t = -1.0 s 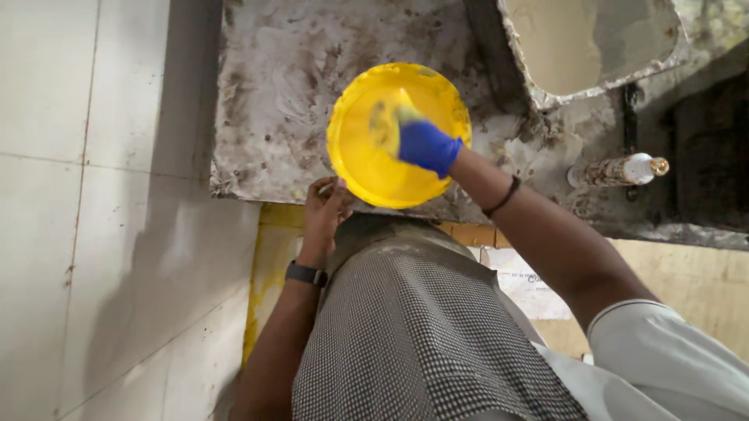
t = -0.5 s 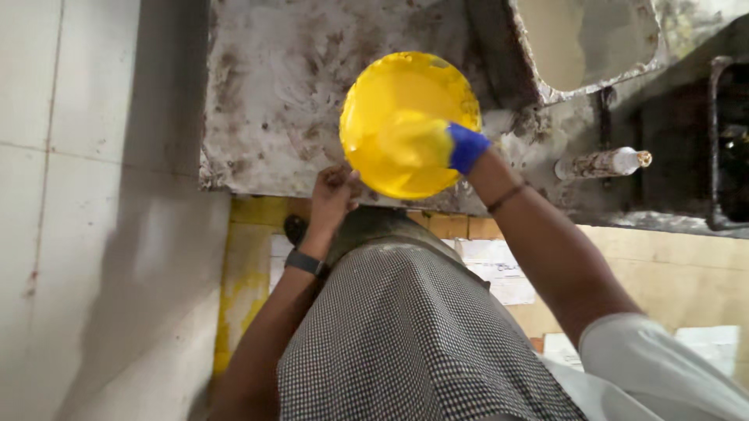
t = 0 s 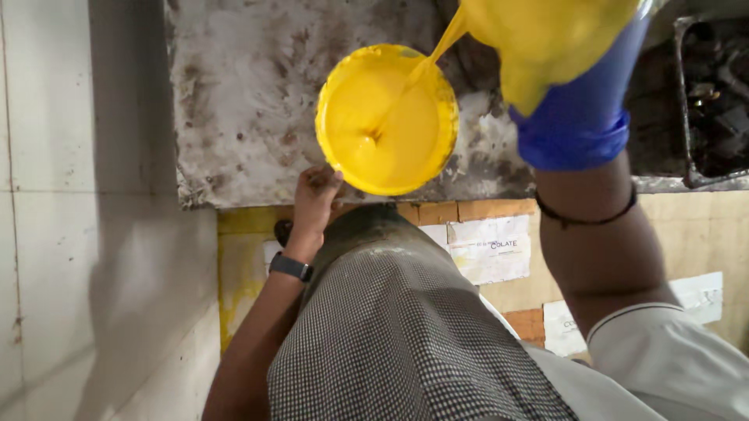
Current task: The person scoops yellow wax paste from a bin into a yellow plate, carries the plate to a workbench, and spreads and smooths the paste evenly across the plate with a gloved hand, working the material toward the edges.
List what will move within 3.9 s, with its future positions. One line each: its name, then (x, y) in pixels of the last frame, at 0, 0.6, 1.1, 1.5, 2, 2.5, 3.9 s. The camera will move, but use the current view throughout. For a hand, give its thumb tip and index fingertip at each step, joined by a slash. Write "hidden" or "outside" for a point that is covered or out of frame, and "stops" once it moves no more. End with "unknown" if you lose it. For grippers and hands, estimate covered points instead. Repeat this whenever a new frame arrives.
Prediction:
round yellow plate of wax paste: (386, 119) (384, 117) (389, 116) (388, 118) (380, 119) (378, 119) (365, 125)
left hand: (339, 175)/(326, 170) (335, 174)/(321, 169) (343, 171)/(328, 167) (343, 173)/(330, 168) (329, 177)/(316, 170) (326, 176)/(313, 171) (313, 182)/(298, 178)
right hand: (508, 50)/(480, 36) (422, 93)/(415, 105) (428, 71)/(428, 81) (476, 56)/(462, 52) (400, 103)/(388, 98) (419, 89)/(421, 117) (423, 177)/(403, 137)

